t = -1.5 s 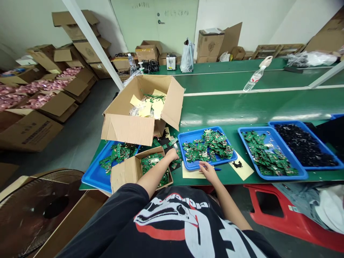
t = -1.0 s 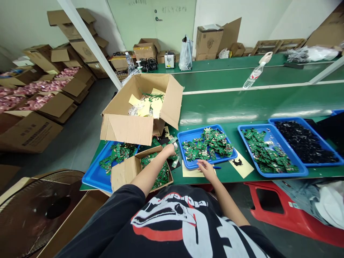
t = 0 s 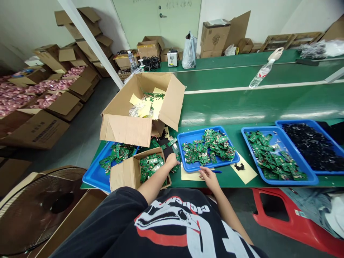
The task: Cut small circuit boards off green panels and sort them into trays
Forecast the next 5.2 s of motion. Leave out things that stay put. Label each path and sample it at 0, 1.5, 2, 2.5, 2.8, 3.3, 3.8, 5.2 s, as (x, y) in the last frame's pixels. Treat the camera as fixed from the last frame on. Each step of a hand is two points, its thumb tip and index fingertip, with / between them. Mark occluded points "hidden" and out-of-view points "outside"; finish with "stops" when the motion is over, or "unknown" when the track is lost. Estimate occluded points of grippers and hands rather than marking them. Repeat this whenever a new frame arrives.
left hand: (179, 160)/(177, 158) (175, 142)/(172, 140) unknown
right hand: (200, 170)/(199, 169) (207, 175)/(205, 173) (205, 176)/(204, 174) (205, 176)/(204, 173) (205, 176)/(204, 174) (182, 162)/(179, 159) (167, 147)/(165, 145) (216, 182)/(216, 176)

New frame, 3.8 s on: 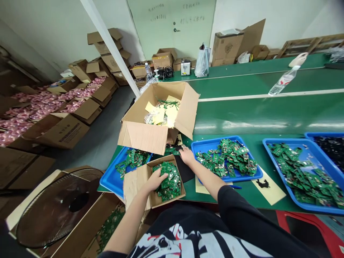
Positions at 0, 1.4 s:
small cardboard box of circuit boards: (159, 183) (165, 177)
left hand: (168, 173)/(169, 170) (179, 150)/(180, 148)
right hand: (181, 154)/(179, 152) (236, 197)/(236, 190)

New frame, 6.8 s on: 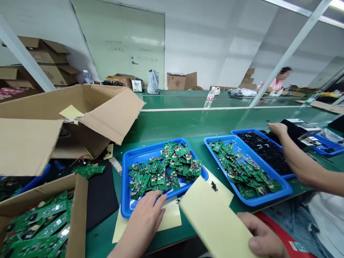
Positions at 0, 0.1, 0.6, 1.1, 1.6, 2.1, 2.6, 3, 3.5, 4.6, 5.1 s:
black foam sheet with yellow backing: hidden (262, 198) (207, 150) (199, 172) (183, 209) (143, 244) (172, 247) (175, 246) (171, 257) (160, 257) (163, 257)
left hand: (158, 212)/(165, 202) (156, 198)/(166, 188) (166, 201)/(169, 192) (181, 176)/(187, 166) (148, 179)/(157, 173) (126, 240)/(121, 228) (162, 239)/(157, 237) (160, 248)/(161, 249) (153, 241)/outside unknown

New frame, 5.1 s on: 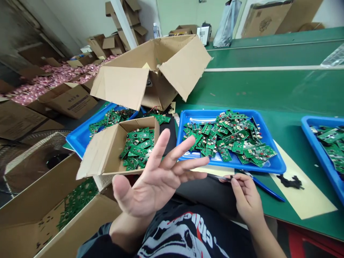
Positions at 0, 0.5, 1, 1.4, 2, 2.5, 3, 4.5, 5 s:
black foam sheet with yellow backing: (207, 193) (211, 189) (209, 177) stops
thin black foam strip: (221, 178) (249, 177) (261, 173) (274, 170) (242, 115) (240, 124) (235, 126) (229, 129) (229, 129)
small green circuit board: hidden hidden hidden hidden (224, 122) (223, 137) stops
left hand: (126, 183)/(171, 134) (209, 200)/(210, 180) (206, 180)/(210, 174) (200, 137)/(197, 130) (236, 123)/(228, 118) (226, 125)/(239, 124) (223, 128)/(236, 129) (229, 132)/(239, 129) (230, 129)/(237, 134)
right hand: (232, 181)/(231, 178) (269, 180)/(269, 179) unknown

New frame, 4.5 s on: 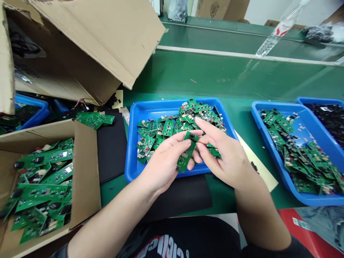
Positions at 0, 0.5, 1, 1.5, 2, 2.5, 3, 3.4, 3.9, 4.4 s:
small green circuit board: (186, 152) (187, 152) (190, 146) (194, 151) (197, 155) (191, 152) (193, 142) (191, 141) (192, 140) (187, 139)
left hand: (195, 142)/(207, 135) (196, 138)/(205, 145) (195, 136)/(204, 136) (200, 145)/(208, 161) (199, 144)/(206, 135) (191, 135)/(195, 132) (198, 151)/(201, 126) (193, 150)/(199, 127) (193, 146)/(199, 128) (184, 140)/(183, 126)
right hand: (202, 147)/(192, 121) (202, 146)/(193, 119) (206, 141)/(193, 124) (208, 142)/(196, 143) (213, 136)/(206, 128) (199, 149)/(194, 147) (208, 144)/(199, 141) (215, 159)/(205, 149) (224, 160)/(208, 156) (211, 174)/(196, 167)

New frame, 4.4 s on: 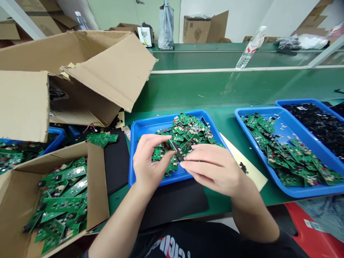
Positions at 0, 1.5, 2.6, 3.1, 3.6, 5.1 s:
small green circuit board: (175, 148) (181, 152) (187, 159) (185, 155) (167, 152) (178, 154)
left hand: (174, 149)/(170, 139) (184, 159)/(185, 146) (189, 170)/(192, 152) (188, 163)/(190, 152) (174, 156)/(181, 156) (178, 154)/(185, 148)
right hand: (192, 172)/(179, 168) (187, 156)/(182, 151) (196, 148)/(188, 148) (197, 153)/(188, 158) (217, 136)/(202, 130) (188, 161)/(174, 150)

